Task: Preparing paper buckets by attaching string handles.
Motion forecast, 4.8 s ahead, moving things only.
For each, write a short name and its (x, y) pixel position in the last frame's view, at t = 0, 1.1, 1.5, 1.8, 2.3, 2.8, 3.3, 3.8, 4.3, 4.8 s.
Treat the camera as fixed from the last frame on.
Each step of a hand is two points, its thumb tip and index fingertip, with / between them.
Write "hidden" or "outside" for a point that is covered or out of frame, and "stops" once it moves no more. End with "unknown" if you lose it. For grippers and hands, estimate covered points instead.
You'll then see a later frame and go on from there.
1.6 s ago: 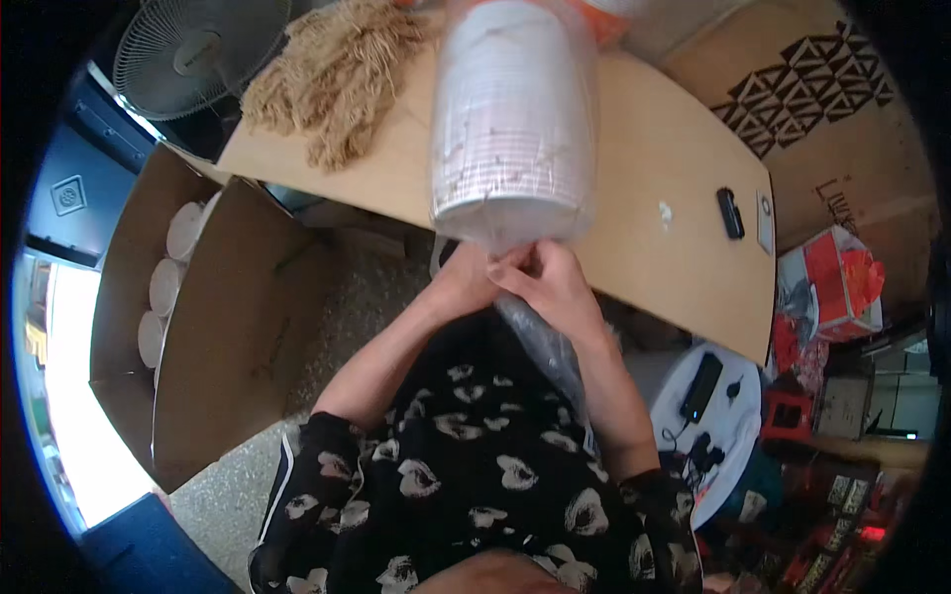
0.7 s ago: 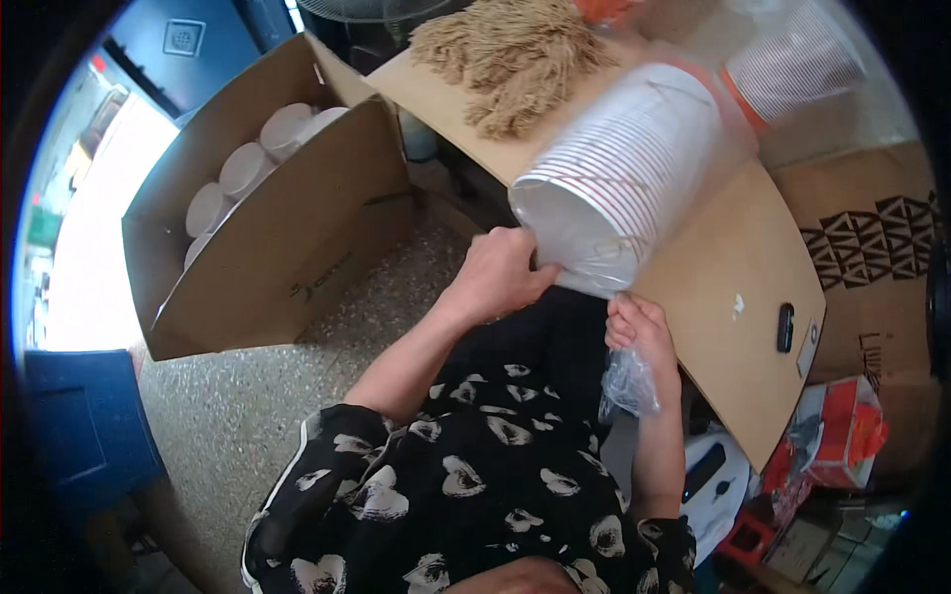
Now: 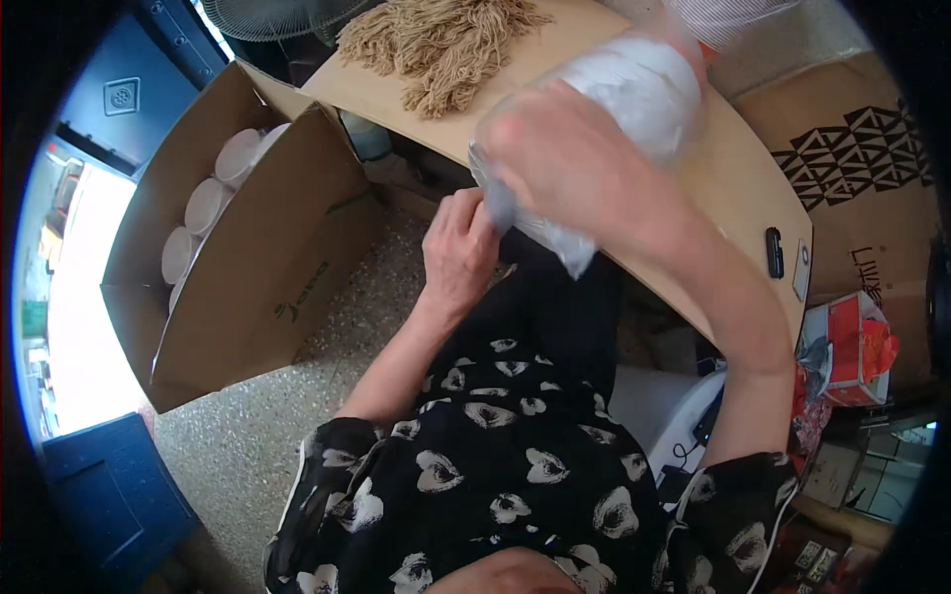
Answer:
bagged stack of paper buckets with string handles: (632, 101) (573, 119) (598, 142) (603, 140) (604, 134) (610, 142) (613, 152) stops
left hand: (488, 226)/(494, 207) (479, 225)/(471, 209) (538, 247)/(523, 229) (544, 238)/(534, 241) (555, 252)/(558, 250) (559, 279)/(562, 267) (555, 288)/(559, 277) (556, 286)/(557, 276) (549, 258)/(550, 249) (591, 287)/(597, 281)
right hand: (507, 161)/(509, 153) (460, 226)/(473, 208) (535, 245)/(549, 245) (564, 250)/(575, 249) (576, 264)/(581, 253) (569, 278)/(566, 256) (566, 278)/(557, 271) (571, 278)/(567, 272) (569, 278)/(563, 284) (579, 296)/(590, 287)

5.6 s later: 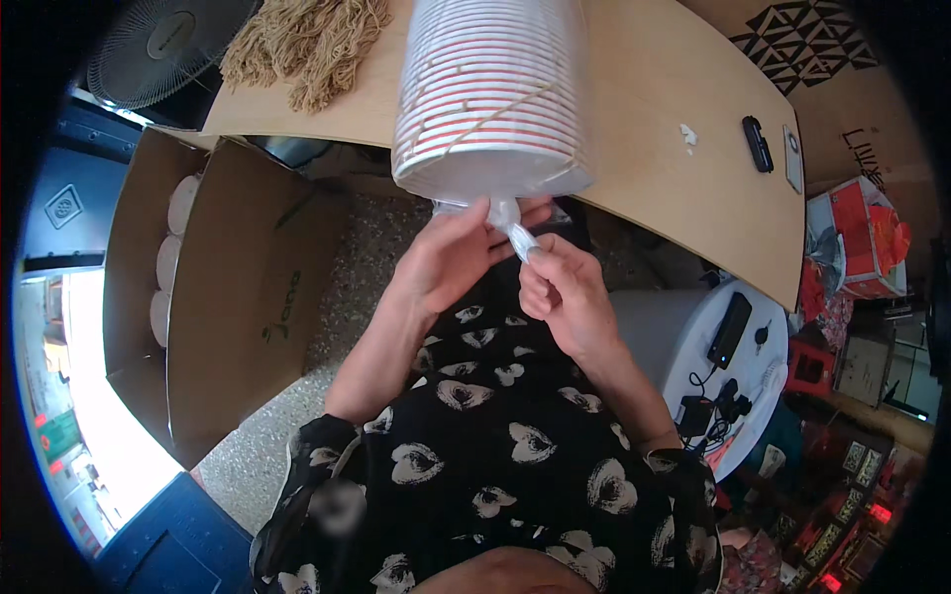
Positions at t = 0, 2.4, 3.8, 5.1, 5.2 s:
bagged stack of paper buckets with string handles: (495, 71) (133, 51) (154, 200) (186, 255) (201, 256)
right hand: (535, 254)/(535, 272) (201, 31)/outside (188, 212)/(180, 192) (197, 259)/(170, 237) (211, 259)/(188, 246)

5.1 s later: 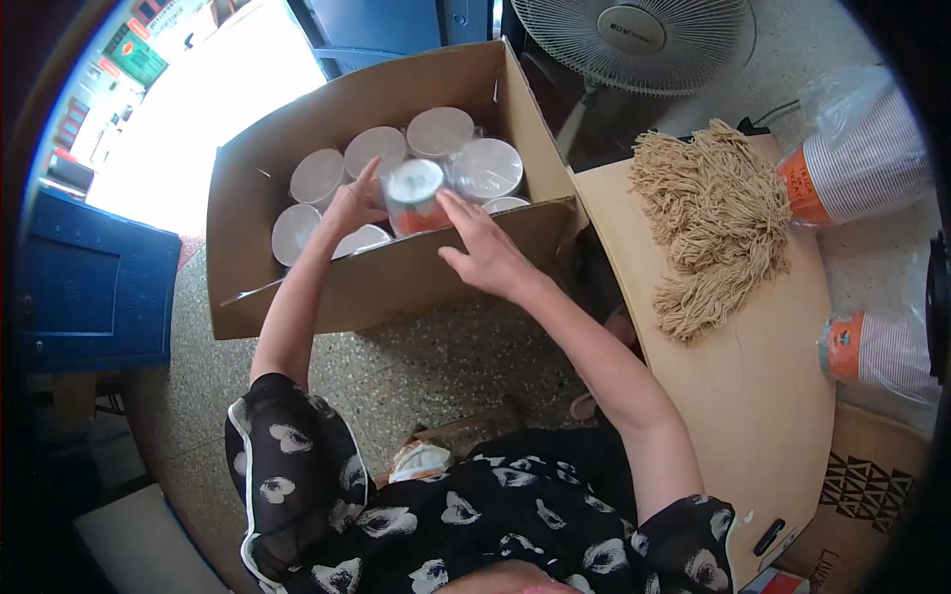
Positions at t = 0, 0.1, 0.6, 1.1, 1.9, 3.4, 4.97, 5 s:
bagged stack of paper buckets with string handles: (418, 205) (413, 198) (416, 202) (421, 231) (417, 193) (409, 212) (299, 217) (299, 217)
left hand: (383, 218)/(375, 159) (375, 220)/(374, 171) (413, 197)/(414, 181) (400, 237)/(397, 229) (399, 160)/(399, 157) (405, 232)/(400, 228) (419, 220)/(424, 215) (422, 224)/(428, 217)
right hand: (443, 252)/(439, 195) (464, 286)/(455, 241) (596, 434)/(592, 419) (599, 443)/(599, 428) (602, 447)/(603, 431) (613, 445)/(610, 432) (651, 413)/(640, 394) (649, 415)/(637, 397)

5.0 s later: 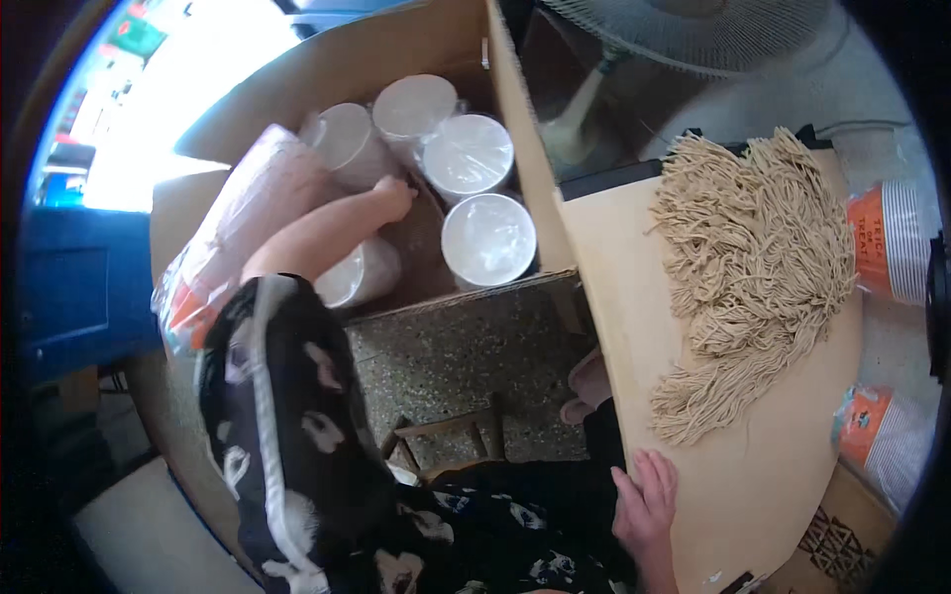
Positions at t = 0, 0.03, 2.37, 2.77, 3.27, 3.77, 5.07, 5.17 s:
left hand: (403, 208)/(410, 200) (407, 211)/(416, 202) (636, 575)/(649, 571) (721, 566)/(730, 560) unknown
right hand: (631, 492)/(622, 472) (628, 494)/(619, 475) outside outside unknown

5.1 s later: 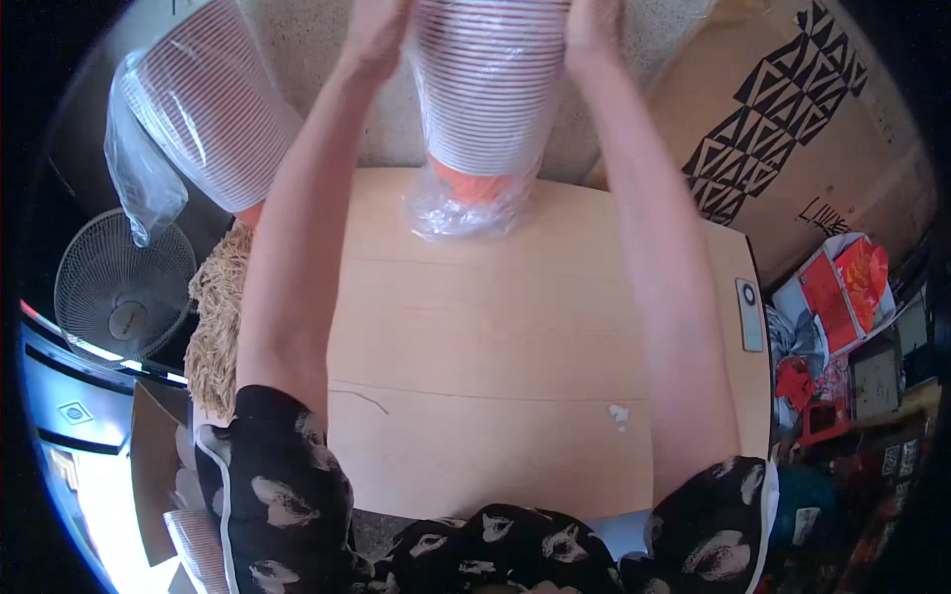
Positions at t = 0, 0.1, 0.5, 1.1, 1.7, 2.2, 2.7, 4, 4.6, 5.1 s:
stack of orange paper buckets: (484, 82) (470, 92) (482, 99) (579, 274) (574, 292) (573, 348) (580, 336) (537, 369) (562, 299) (547, 311)
single orange paper bucket: hidden hidden hidden hidden hidden hidden hidden (433, 452) (426, 432) (417, 438)
left hand: outside (456, 23)/outside (473, 225)/(438, 159) (503, 286)/(449, 212) (482, 233)/(481, 205) (562, 374)/(582, 349) (568, 362)/(581, 343) (365, 484)/(377, 428) (350, 436)/(350, 412) (340, 416)/(349, 398)
right hand: outside (555, 23)/(533, 15) (562, 126)/(573, 121) (591, 374)/(596, 332) (500, 326)/(508, 320) (545, 399)/(543, 370) (585, 355)/(564, 374) (548, 475)/(542, 458) (617, 343)/(638, 315) (593, 411)/(622, 379)

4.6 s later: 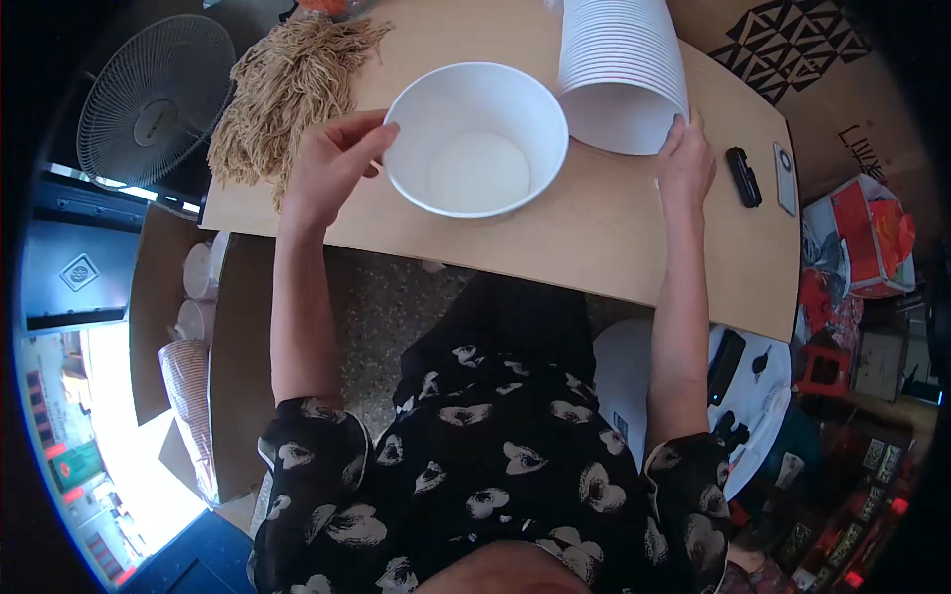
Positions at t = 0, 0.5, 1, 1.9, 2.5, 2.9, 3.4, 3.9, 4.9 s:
single orange paper bucket: (475, 143) (461, 164) (467, 172) (457, 206) (454, 203) (464, 194) (447, 201) (443, 204) (440, 209)
left hand: (393, 129)/(395, 122) (384, 121)/(393, 118) (403, 124)/(413, 126) (448, 148)/(476, 133) (456, 136)/(470, 120) (418, 179)/(431, 161) (401, 193)/(414, 185) (395, 196)/(406, 187) (388, 214)/(401, 199)
right hand: (671, 117)/(691, 101) (648, 163)/(678, 139) (575, 191)/(600, 145) (464, 252)/(495, 166) (451, 256)/(453, 196) (447, 251)/(448, 195) (434, 272)/(425, 222) (430, 276)/(420, 230) unknown

